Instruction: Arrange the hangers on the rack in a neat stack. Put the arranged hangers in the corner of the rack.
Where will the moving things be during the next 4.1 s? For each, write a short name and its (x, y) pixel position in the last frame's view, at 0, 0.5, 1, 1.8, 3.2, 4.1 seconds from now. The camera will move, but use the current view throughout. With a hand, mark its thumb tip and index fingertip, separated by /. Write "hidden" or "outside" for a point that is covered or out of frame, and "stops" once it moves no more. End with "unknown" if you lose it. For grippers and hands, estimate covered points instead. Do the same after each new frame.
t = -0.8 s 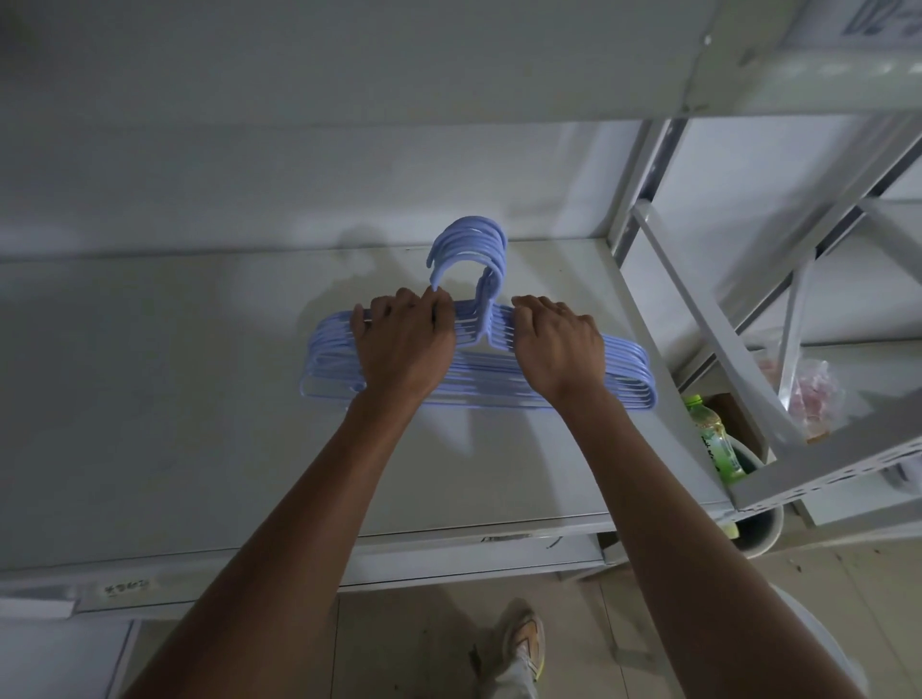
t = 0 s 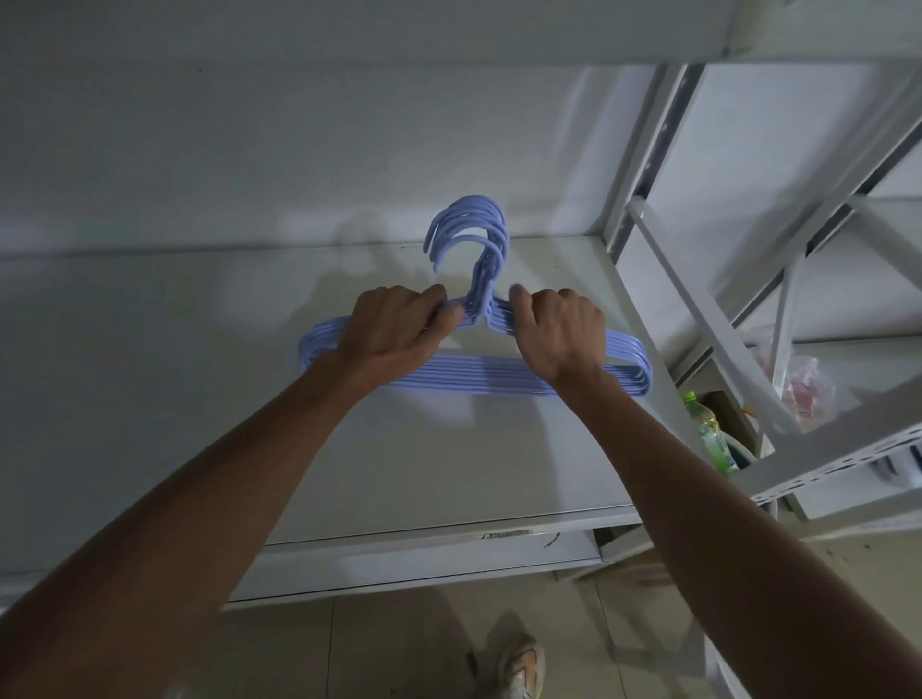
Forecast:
stack of blue plastic hangers: (477, 323) (478, 317) (466, 326) (343, 607) outside outside
left hand: (449, 305)/(426, 311) (459, 319)/(428, 304) (454, 330)/(406, 346) (329, 630)/outside outside outside
right hand: (528, 291)/(547, 323) (498, 326)/(532, 312) (486, 325)/(535, 351) (366, 630)/(475, 552) outside outside

